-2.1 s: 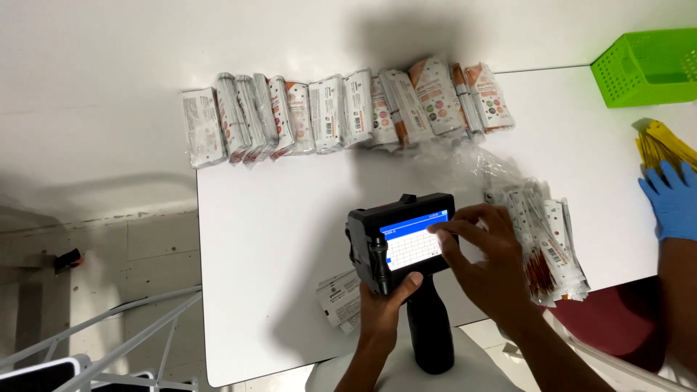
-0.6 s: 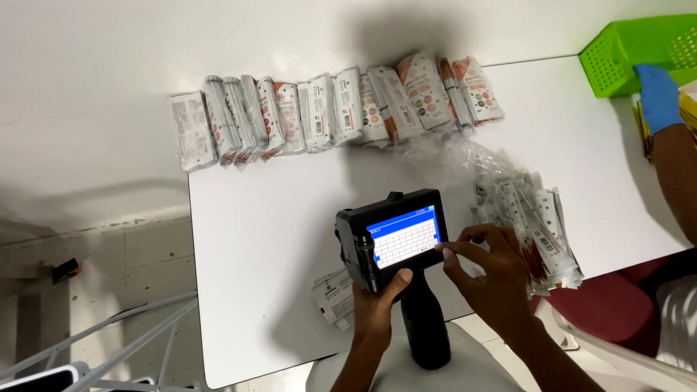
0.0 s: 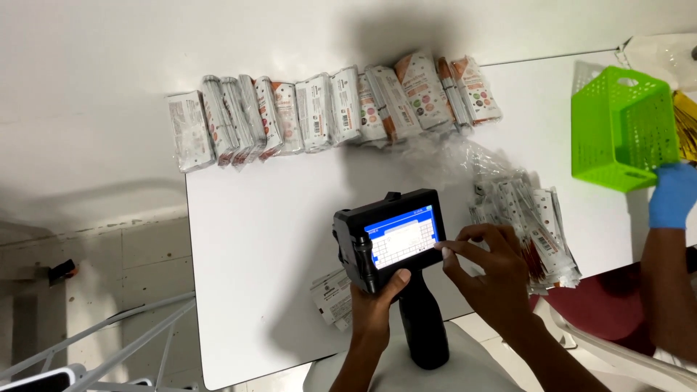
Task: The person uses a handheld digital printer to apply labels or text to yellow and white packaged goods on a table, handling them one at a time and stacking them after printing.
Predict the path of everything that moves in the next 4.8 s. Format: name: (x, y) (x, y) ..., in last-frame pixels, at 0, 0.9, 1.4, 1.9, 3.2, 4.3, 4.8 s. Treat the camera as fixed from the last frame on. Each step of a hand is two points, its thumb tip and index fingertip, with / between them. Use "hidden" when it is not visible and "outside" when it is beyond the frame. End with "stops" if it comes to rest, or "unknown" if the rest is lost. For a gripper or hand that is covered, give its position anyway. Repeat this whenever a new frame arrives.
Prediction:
black handheld printer: (400, 257) (410, 256) (423, 257) (370, 277) (414, 262) (394, 266) (374, 274)
stack of white pouches: (332, 297) (332, 297) (348, 283) (318, 290) stops
white and orange pouch: hidden hidden (345, 278) (324, 287) (262, 255) (262, 255) hidden
white and orange pouch: hidden hidden hidden hidden (325, 259) (286, 257) hidden
white and orange pouch: hidden hidden hidden hidden hidden (350, 279) (290, 265)
left hand: (409, 270)/(388, 236) (411, 262)/(396, 232) (340, 291)/(334, 286) (340, 293)/(330, 282) (302, 273)/(293, 269) (337, 288)/(329, 286) (337, 286)/(327, 275)
right hand: (447, 250)/(442, 241) (420, 298)/(422, 289) (405, 285)/(419, 291) (371, 299)/(388, 308) (408, 285)/(422, 293) (385, 292)/(407, 293) (372, 299)/(391, 306)

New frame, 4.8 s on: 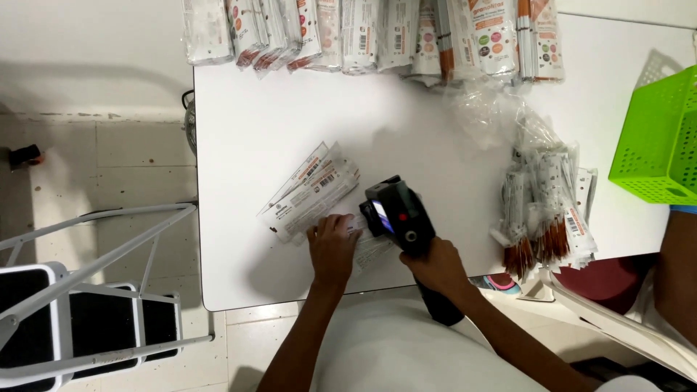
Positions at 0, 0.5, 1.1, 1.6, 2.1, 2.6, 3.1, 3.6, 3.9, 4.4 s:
black handheld printer: (405, 226) (470, 212) (428, 218) (404, 225) (427, 224) (440, 204) (408, 223) (425, 223) (430, 216) (410, 225)
white and orange pouch: (365, 234) (380, 222) (314, 183) (314, 183) hidden hidden hidden hidden hidden hidden
white and orange pouch: hidden hidden (368, 231) (368, 231) (318, 196) (316, 197) hidden hidden hidden hidden
white and orange pouch: hidden hidden hidden hidden (373, 232) (379, 217) (315, 189) hidden hidden hidden
white and orange pouch: hidden hidden hidden hidden hidden hidden (367, 231) (319, 190) (319, 190) hidden
white and orange pouch: hidden hidden hidden hidden hidden hidden hidden (373, 232) (377, 227) (331, 197)
right hand: (400, 251)/(418, 261) (449, 233)/(460, 249) (419, 243)/(435, 250) (400, 252)/(414, 256) (419, 256)/(436, 261) (435, 229)/(450, 234) (405, 247)/(418, 254) (417, 251)/(431, 260) (419, 245)/(434, 254) (406, 251)/(421, 263)

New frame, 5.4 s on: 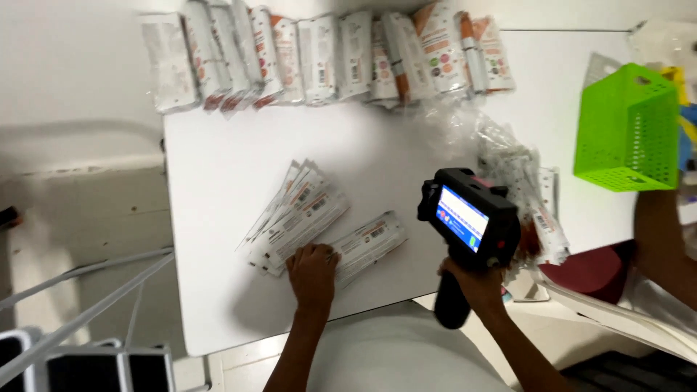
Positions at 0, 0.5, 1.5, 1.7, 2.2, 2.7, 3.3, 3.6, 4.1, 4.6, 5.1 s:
black handheld printer: (468, 231) (459, 243) (383, 246) (407, 231) (387, 241) (453, 220) (404, 226) (453, 213) (452, 225) (386, 239) (447, 217)
white and orange pouch: (362, 242) (365, 242) (301, 219) (301, 219) hidden hidden hidden hidden hidden hidden hidden
white and orange pouch: hidden hidden hidden (356, 245) (302, 217) (302, 217) hidden hidden hidden hidden hidden
white and orange pouch: hidden hidden hidden hidden hidden (365, 243) (299, 213) (299, 213) (299, 213) hidden hidden
white and orange pouch: hidden hidden hidden hidden hidden hidden (359, 243) (359, 243) (364, 241) (306, 223) (306, 223)
right hand: (438, 257)/(454, 270) (435, 271)/(433, 257) (385, 274)/(398, 275) (404, 263)/(416, 265) (388, 273)/(397, 274) (433, 246)/(441, 254) (403, 257)/(413, 262) (433, 240)/(444, 252) (430, 247)/(441, 260) (386, 269)/(395, 276) (429, 242)/(439, 252)

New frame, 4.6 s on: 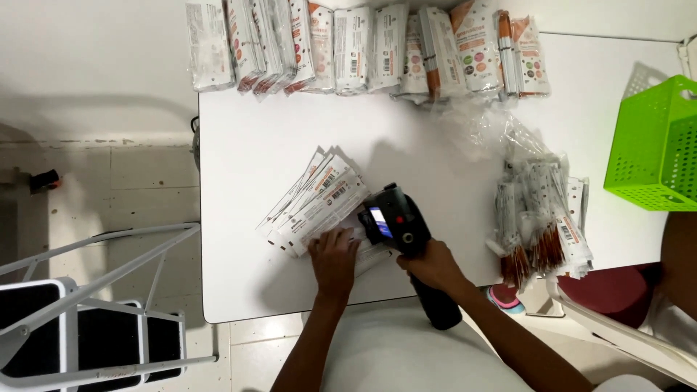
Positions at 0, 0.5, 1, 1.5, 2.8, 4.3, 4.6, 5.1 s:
black handheld printer: (402, 231) (465, 215) (458, 224) (417, 222) (437, 218) (461, 211) (459, 216) (420, 223)
white and orange pouch: hidden (380, 232) (347, 209) (324, 205) hidden hidden hidden hidden
white and orange pouch: hidden hidden (377, 238) (369, 235) (323, 203) hidden hidden hidden
white and orange pouch: hidden hidden hidden hidden (375, 235) (325, 207) hidden hidden
white and orange pouch: hidden hidden hidden hidden hidden (379, 233) (367, 218) (328, 204)
left hand: (359, 241)/(351, 231) (356, 242)/(350, 234) (320, 219)/(316, 217) (355, 242)/(347, 233) (352, 239)/(345, 239) (355, 246)/(349, 240) (340, 235)/(335, 236) (358, 247)/(352, 243)
right hand: (399, 260)/(407, 268) (444, 238)/(454, 249) (442, 251)/(450, 262) (413, 252)/(422, 258) (426, 248)/(438, 256) (441, 235)/(452, 243) (441, 239)/(451, 246) (418, 254)/(428, 257)

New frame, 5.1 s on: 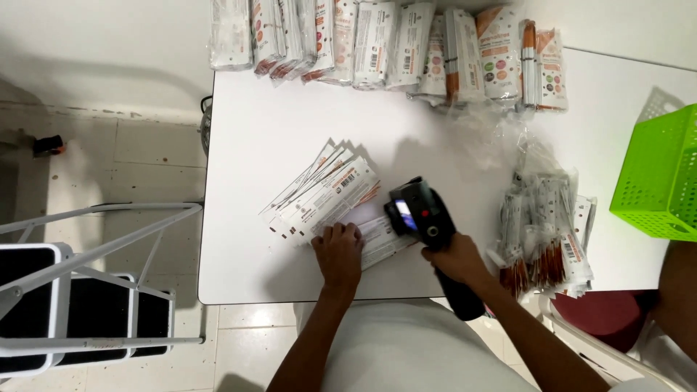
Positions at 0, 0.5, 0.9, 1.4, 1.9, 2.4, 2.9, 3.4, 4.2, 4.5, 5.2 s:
black handheld printer: (427, 224) (414, 233) (453, 220) (458, 219) (426, 223) (451, 223) (441, 218) (477, 222) (415, 230) (428, 223) (469, 220)
white and orange pouch: (377, 232) (328, 201) hidden hidden hidden hidden hidden hidden hidden hidden hidden
white and orange pouch: hidden (371, 236) (348, 202) (333, 205) hidden hidden hidden hidden hidden hidden hidden
white and orange pouch: hidden hidden (381, 236) (380, 220) (334, 199) hidden hidden hidden hidden hidden hidden
white and orange pouch: hidden hidden hidden hidden (377, 232) (351, 192) (341, 196) hidden hidden hidden hidden
white and orange pouch: hidden hidden hidden hidden hidden (381, 234) (381, 234) (357, 206) (335, 158) stops
white and orange pouch: hidden hidden hidden hidden hidden hidden hidden hidden (372, 235) (372, 235) (392, 228)
left hand: (361, 242)/(356, 238) (366, 242)/(357, 237) (333, 222)/(323, 211) (355, 235)/(350, 233) (363, 239)/(357, 231) (332, 215)/(323, 206) (361, 240)/(357, 231) (331, 221)/(324, 215) (367, 242)/(353, 230) (362, 242)/(353, 232) (396, 226)/(378, 230)
right hand: (422, 255)/(432, 259) (412, 265)/(420, 267) (440, 248)/(450, 256) (443, 244)/(451, 252) (421, 252)/(431, 253) (439, 251)/(447, 259) (430, 248)/(441, 252) (457, 246)/(465, 256) (412, 263)/(422, 268) (420, 250)/(430, 256) (444, 237)/(455, 246)

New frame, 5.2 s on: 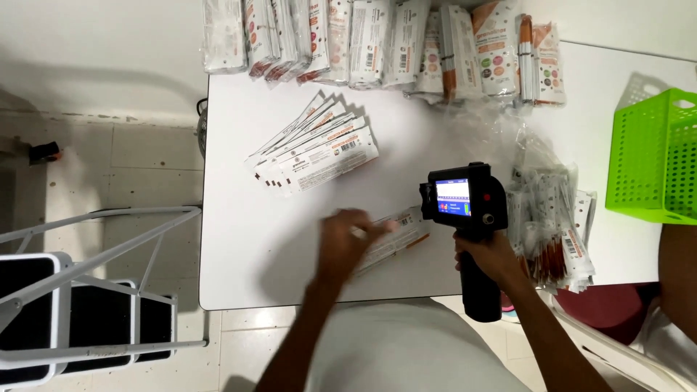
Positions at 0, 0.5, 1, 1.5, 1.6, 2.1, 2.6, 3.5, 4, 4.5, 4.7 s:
black handheld printer: (468, 218) (463, 221) (412, 225) (453, 221) (433, 225) (451, 218) (433, 220) (415, 230) (437, 223) (450, 219) (415, 231)
white and orange pouch: (390, 229) (362, 204) (336, 189) hidden hidden hidden hidden hidden hidden hidden hidden
white and orange pouch: hidden (373, 231) (373, 231) (353, 199) (342, 193) (337, 191) hidden hidden hidden hidden hidden
white and orange pouch: hidden hidden hidden (375, 236) (375, 236) (369, 215) (334, 195) hidden hidden hidden hidden
white and orange pouch: hidden hidden hidden hidden hidden hidden (375, 230) (328, 190) hidden hidden hidden
white and orange pouch: hidden hidden hidden hidden hidden hidden hidden (367, 241) (344, 195) (327, 186) hidden
white and orange pouch: hidden hidden hidden hidden hidden hidden hidden hidden (374, 238) (369, 215) (338, 189)
left hand: (394, 227)/(376, 231) (334, 211)/(331, 211) (361, 229)/(355, 219) (329, 212)/(325, 205) (338, 214)/(326, 204) (346, 218)/(344, 219) (353, 230)/(351, 230) (356, 230)/(344, 217) (325, 213)/(315, 198) (341, 226)/(341, 224) (356, 231)/(344, 215)
right hand: (444, 236)/(455, 244) (443, 246)/(452, 257) (403, 254)/(416, 263) (432, 244)/(444, 254) (424, 254)/(435, 263) (432, 244)/(442, 253) (428, 249)/(439, 256) (412, 260)/(423, 266) (429, 252)/(439, 261) (437, 247)/(444, 255) (411, 262)/(422, 270)

